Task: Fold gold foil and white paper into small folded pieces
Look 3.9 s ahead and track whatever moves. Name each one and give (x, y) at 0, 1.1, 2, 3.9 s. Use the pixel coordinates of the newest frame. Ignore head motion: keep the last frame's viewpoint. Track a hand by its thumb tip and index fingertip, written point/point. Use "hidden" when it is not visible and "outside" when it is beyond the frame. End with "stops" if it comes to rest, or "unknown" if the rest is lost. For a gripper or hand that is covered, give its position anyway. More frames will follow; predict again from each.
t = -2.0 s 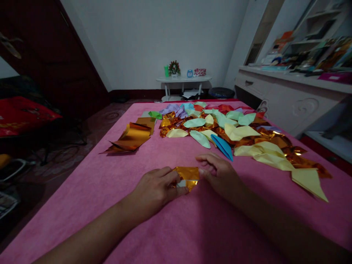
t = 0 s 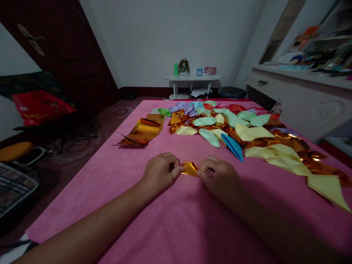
small folded gold foil piece: (190, 169) (189, 154) (188, 147) (189, 148)
left hand: (183, 167)/(176, 172) (191, 150)/(186, 153) (182, 143)/(178, 153) (184, 150)/(187, 145)
right hand: (202, 170)/(204, 177) (192, 148)/(189, 155) (199, 144)/(200, 156) (189, 153)/(189, 144)

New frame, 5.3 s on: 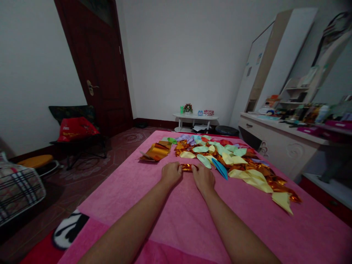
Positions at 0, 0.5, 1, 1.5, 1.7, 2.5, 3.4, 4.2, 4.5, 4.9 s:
small folded gold foil piece: (186, 168) (187, 169) (187, 169) (185, 169) (186, 170) (193, 162) hidden hidden hidden hidden
gold foil sheet with white back: (157, 152) (157, 152) (157, 152) (157, 152) (157, 152) (157, 152) (158, 151) (163, 146) (176, 162) (183, 188)
right hand: (194, 166)/(195, 169) (194, 165)/(194, 170) (193, 166)/(193, 171) (192, 167)/(191, 172) (192, 166)/(192, 171) (196, 159)/(196, 167) (185, 169)/(182, 163) (191, 160)/(190, 152) (193, 158)/(198, 144) (189, 194)/(181, 192)

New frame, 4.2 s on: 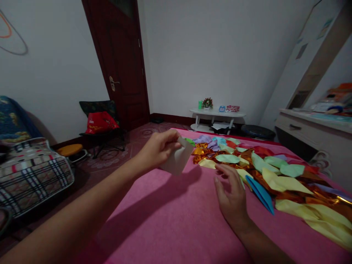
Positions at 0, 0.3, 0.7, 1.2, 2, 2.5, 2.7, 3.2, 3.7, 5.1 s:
gold foil sheet with white back: (178, 156) (199, 190) (205, 221) (203, 199) (204, 196) (214, 182) (212, 182) (210, 184) (209, 185) (210, 188)
left hand: (179, 146)/(178, 147) (194, 156)/(192, 156) (200, 179)/(204, 177) (197, 218)/(201, 210) (200, 199)/(194, 197) (207, 173)/(206, 176) (205, 175)/(205, 178) (200, 174)/(201, 175) (199, 175)/(198, 181) (199, 176)/(196, 180)
right hand: (217, 177)/(216, 166) (222, 180)/(234, 162) (215, 234)/(202, 228) (208, 198)/(204, 205) (208, 192)/(211, 179) (226, 179)/(230, 174) (225, 178)/(225, 176) (224, 180)/(221, 187) (224, 180)/(222, 184) (225, 180)/(226, 184)

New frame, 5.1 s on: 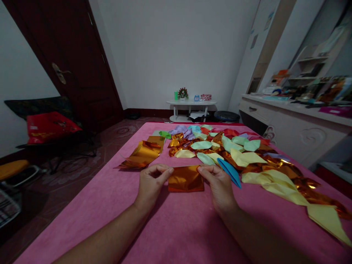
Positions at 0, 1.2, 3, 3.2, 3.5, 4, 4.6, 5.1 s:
gold foil sheet with white back: (185, 179) (184, 185) (181, 187) (187, 187) (187, 185) (177, 183) (185, 186) (185, 186)
left hand: (173, 170)/(170, 175) (173, 177)/(173, 176) (179, 203)/(183, 183) (179, 197)/(183, 183) (176, 199)/(180, 185) (211, 184)/(211, 176) (205, 211)/(201, 175) (181, 201)/(192, 190)
right hand: (199, 168)/(200, 171) (195, 174)/(198, 174) (188, 173)/(188, 157) (148, 206)/(165, 169) (159, 221)/(174, 181) (188, 213)/(186, 187) (187, 213)/(188, 184) (185, 204)/(187, 182)

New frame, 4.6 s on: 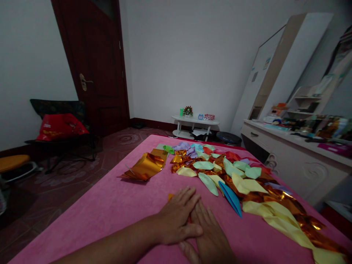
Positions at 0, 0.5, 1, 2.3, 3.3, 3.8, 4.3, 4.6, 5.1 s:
gold foil sheet with white back: (184, 207) (184, 206) (180, 205) (185, 195) (182, 192) (178, 194) (175, 198) stops
left hand: (204, 237)/(201, 196) (180, 223)/(192, 212) (181, 217)/(176, 220) (173, 195)/(175, 198) (176, 208)/(182, 205) unknown
right hand: (184, 239)/(188, 205) (183, 227)/(187, 203) (194, 213)/(182, 208) (196, 194)/(194, 194) (195, 204)/(184, 201) (194, 202)/(186, 199) (189, 203)/(188, 217) (189, 205)/(191, 216) (186, 205)/(185, 210)

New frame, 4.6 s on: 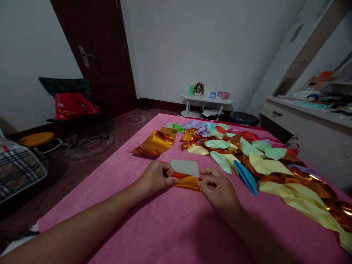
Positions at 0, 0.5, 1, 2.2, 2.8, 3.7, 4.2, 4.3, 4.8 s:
gold foil sheet with white back: (185, 175) (186, 175) (190, 165) (190, 166) (192, 167) (195, 165) stops
left hand: (178, 181)/(171, 182) (178, 181)/(177, 176) (184, 171)/(187, 175) (185, 169)/(186, 173) (186, 170)/(185, 172) (186, 169)/(184, 172) (185, 170)/(182, 172) stops
right hand: (200, 181)/(202, 191) (197, 181)/(196, 185) (202, 174)/(200, 177) (202, 177)/(215, 188) (205, 173)/(208, 185) (207, 171)/(212, 182) stops

